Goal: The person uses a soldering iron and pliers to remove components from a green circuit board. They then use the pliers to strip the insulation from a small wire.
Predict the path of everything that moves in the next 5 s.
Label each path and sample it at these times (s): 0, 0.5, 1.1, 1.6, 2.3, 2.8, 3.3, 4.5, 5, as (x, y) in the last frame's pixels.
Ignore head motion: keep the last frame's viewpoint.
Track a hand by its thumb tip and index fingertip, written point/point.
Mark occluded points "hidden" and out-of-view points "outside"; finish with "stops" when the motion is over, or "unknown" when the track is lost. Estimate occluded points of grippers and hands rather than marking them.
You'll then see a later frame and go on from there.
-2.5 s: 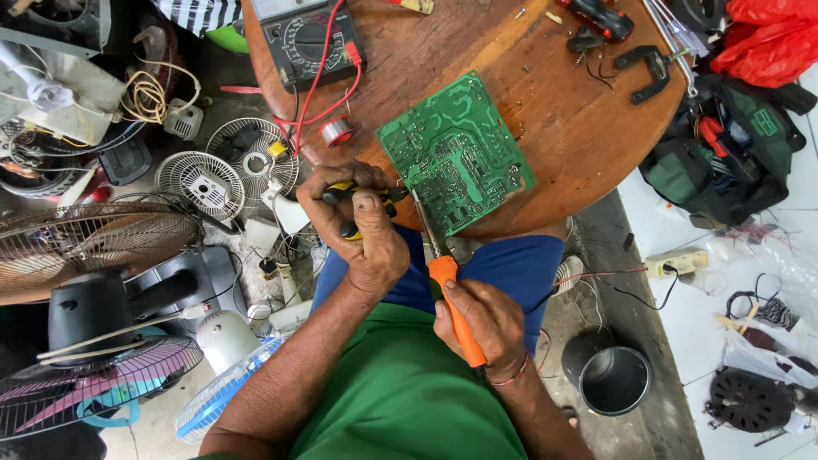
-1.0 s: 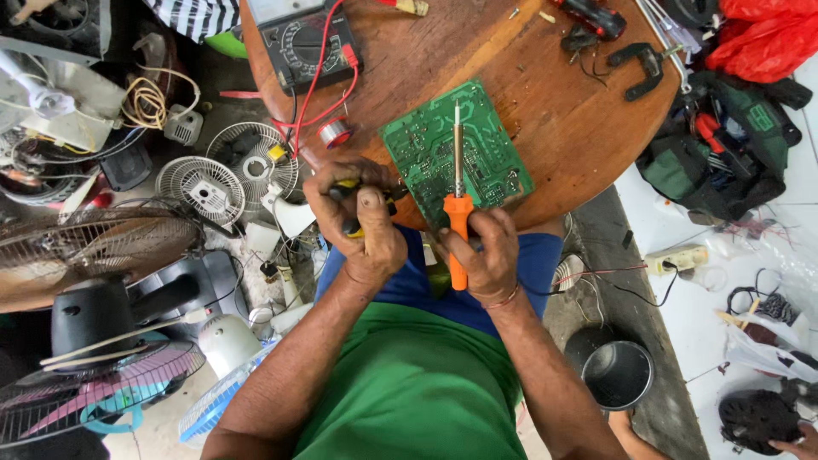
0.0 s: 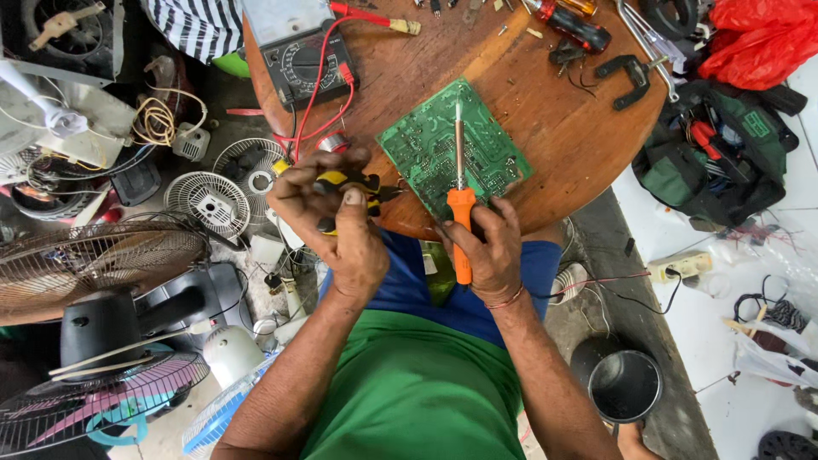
orange-handled soldering iron: (461, 199) (462, 199) (460, 199) (459, 198) (461, 198) (462, 199) (462, 200) (524, 228) (560, 258)
yellow and black pliers: (358, 195) (340, 191) (340, 179) (344, 168) (344, 169) (343, 171) (349, 180) (376, 161) (348, 129)
green circuit board: (454, 152) (454, 153) (453, 152) (455, 151) (454, 151) (457, 151) (457, 151) (486, 123) (486, 123)
left hand: (355, 192)/(320, 182) (308, 163)/(296, 182) (294, 150)/(301, 165) (309, 148)/(306, 163) (301, 140)/(292, 155) (301, 147)/(280, 135) (320, 154)/(317, 146) (376, 137)/(336, 114) (302, 87)/(292, 102)
right hand: (445, 228)/(445, 223) (441, 226)/(442, 219) (442, 229)/(444, 222) (443, 228)/(443, 223) (442, 228)/(443, 222) (443, 229)/(444, 222) (446, 231)/(446, 225) (497, 261)/(508, 247) (526, 291)/(543, 279)

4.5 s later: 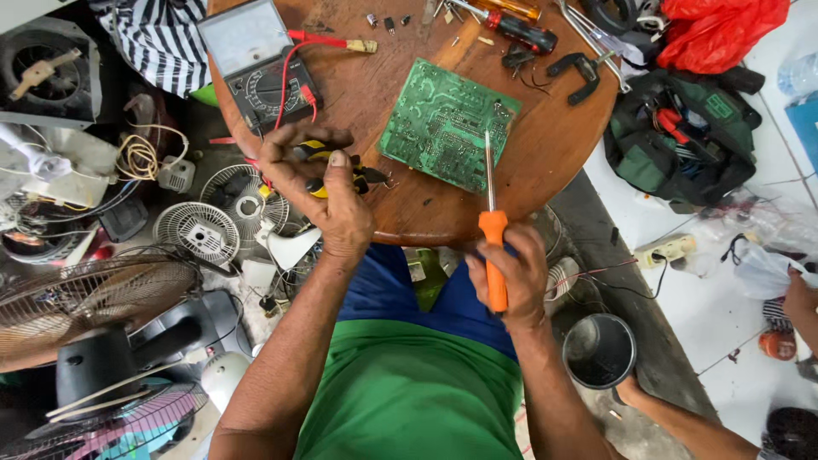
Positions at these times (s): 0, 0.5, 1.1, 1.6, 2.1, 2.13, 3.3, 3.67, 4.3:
orange-handled soldering iron: (492, 224) (532, 250) (572, 252) (570, 208) (557, 169) (555, 170) (539, 180) (531, 188) (536, 190)
yellow and black pliers: (340, 172) (313, 146) (393, 35) (379, 58) (385, 50) stops
left hand: (332, 149)/(292, 131) (256, 110)/(250, 124) outside (422, 7)/outside (365, 184)/(366, 162) (370, 191)/(366, 174) (375, 203)/(373, 200) (377, 203)/(374, 200) (382, 204)/(376, 197)
right hand: (470, 259)/(478, 244) (501, 285)/(515, 271) (535, 288)/(557, 271) (530, 246)/(551, 227) (524, 206)/(540, 186) (522, 207)/(538, 186) (494, 223)/(523, 185) (522, 239)/(521, 199) (543, 259)/(524, 205)

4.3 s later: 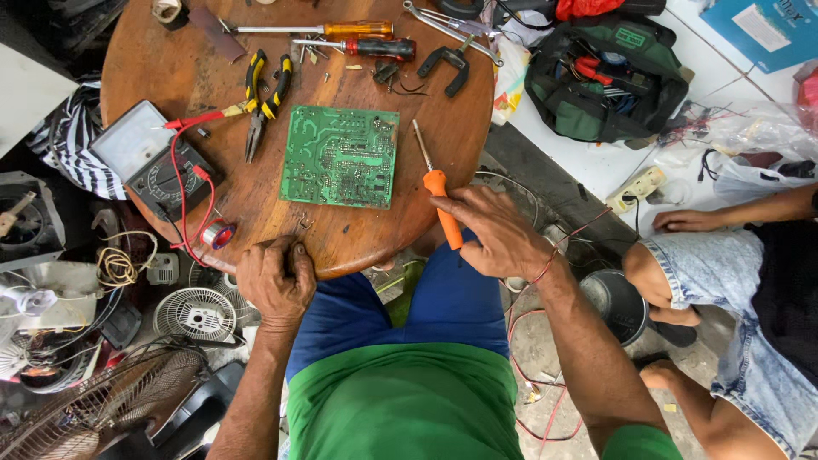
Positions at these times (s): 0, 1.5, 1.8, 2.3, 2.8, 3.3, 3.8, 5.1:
orange-handled soldering iron: (436, 185) (407, 125) stops
yellow and black pliers: (262, 103) (262, 103) (262, 103) (262, 103) (262, 103) (262, 103) (259, 116) (283, 142)
green circuit board: (340, 156) (340, 156) (337, 157) (320, 158) (250, 87) (203, 59) (237, 76) (237, 76)
left hand: (300, 245)/(293, 240) (301, 244)/(293, 238) (307, 205)/(265, 179) (254, 196)/(249, 168) (249, 246)/(230, 215) (315, 240)/(291, 216) (302, 244)/(289, 222) (296, 244)/(287, 220)
right hand: (469, 246)/(432, 202) (432, 164)/(436, 134) (403, 184)/(410, 164) (372, 193)/(370, 162) (283, 101)/(277, 80) (253, 64)/(246, 46) (288, 102)/(277, 100) (312, 111)/(296, 83)

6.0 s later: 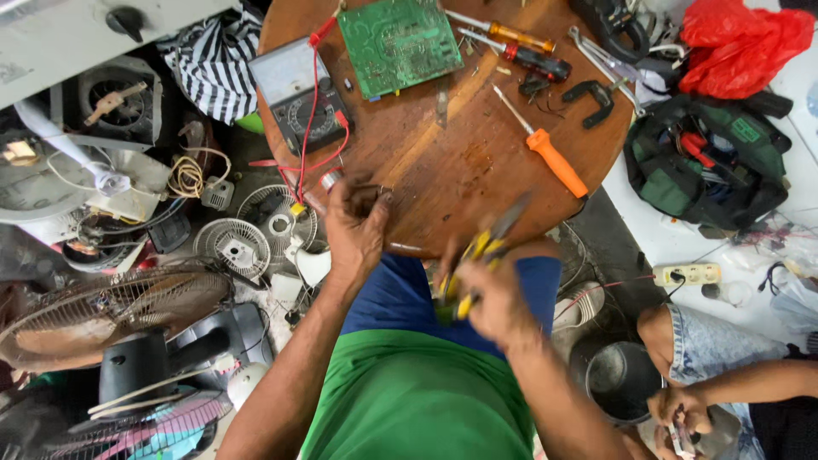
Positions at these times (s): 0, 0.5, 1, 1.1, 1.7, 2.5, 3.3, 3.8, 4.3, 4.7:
yellow and black pliers: (481, 253) (469, 276) (475, 282) (476, 284) (476, 286) (491, 288) (495, 299) (491, 298) (489, 301) (487, 305)
small bent wire: (382, 192) (415, 206) (436, 232) (437, 236) (443, 237) (449, 261) (450, 283) (452, 269) (455, 281) (449, 286)
left hand: (390, 196)/(370, 176) (416, 217)/(386, 184) (436, 240)/(421, 215) (435, 241)/(425, 219) (436, 256)/(430, 228) (445, 253)/(448, 272) (439, 268)/(446, 281) (450, 279)/(455, 292) (448, 282)/(454, 304) (445, 286)/(442, 313)
right hand: (446, 263)/(456, 244) (436, 274)/(442, 245) (450, 282)/(459, 234) (451, 280)/(458, 235) (448, 277)/(454, 250) (490, 274)/(481, 245) (494, 263)/(481, 242) (461, 269)/(476, 233) (467, 274)/(476, 239) (476, 280)/(471, 243)

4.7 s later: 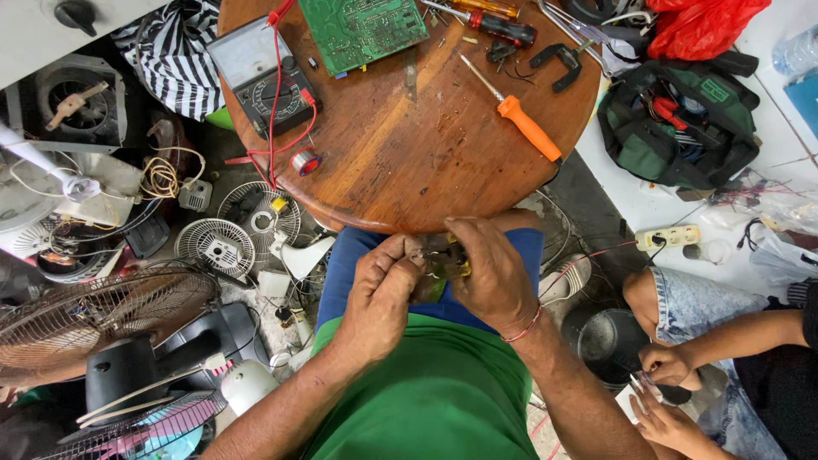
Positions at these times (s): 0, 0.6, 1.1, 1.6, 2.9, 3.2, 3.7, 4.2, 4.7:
yellow and black pliers: (458, 257) (454, 254) (462, 247) (466, 258) (478, 257) (460, 267) (453, 269) (456, 269) (462, 268)
small bent wire: (428, 256) (423, 252) (430, 244) (434, 246) (427, 241) (427, 237) (424, 233) (427, 241) (439, 234)
left hand: (422, 255)/(422, 282) (415, 246)/(423, 267) (424, 252)/(444, 265) (424, 256)/(431, 280) (428, 248)/(430, 256) (415, 242)/(422, 238) (410, 241)/(409, 231) (418, 246)/(420, 230) (429, 251)/(435, 248)
right hand: (456, 251)/(447, 212) (451, 241)/(441, 216) (445, 246)/(458, 218) (445, 252)/(442, 223) (453, 258)/(463, 222) (434, 266)/(440, 227) (433, 266)/(438, 229) (432, 269)/(439, 238) (432, 267)/(443, 243)

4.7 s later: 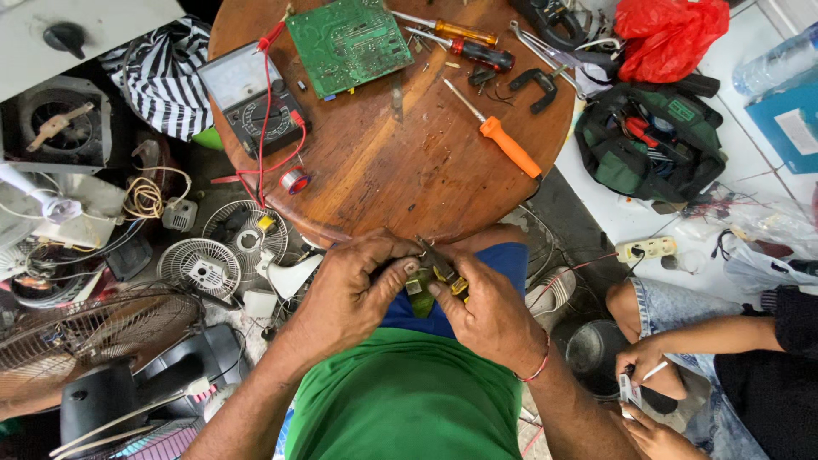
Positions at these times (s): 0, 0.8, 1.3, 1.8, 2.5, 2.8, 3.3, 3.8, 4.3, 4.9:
left hand: (416, 261)/(422, 259) (410, 260)/(413, 262) (419, 256)/(415, 264) (423, 256)/(428, 256) (421, 253)/(416, 258) (425, 258)/(425, 256) (423, 254)/(427, 255) (415, 258)/(421, 252) (427, 261)/(435, 276) (422, 260)/(425, 284)
right hand: (420, 278)/(430, 255) (427, 274)/(427, 244) (436, 266)/(441, 230) (436, 268)/(437, 236) (430, 265)/(429, 229) (432, 267)/(436, 231) (434, 270)/(437, 246) (429, 278)/(426, 266) (436, 266)/(436, 227) (441, 267)/(440, 233)

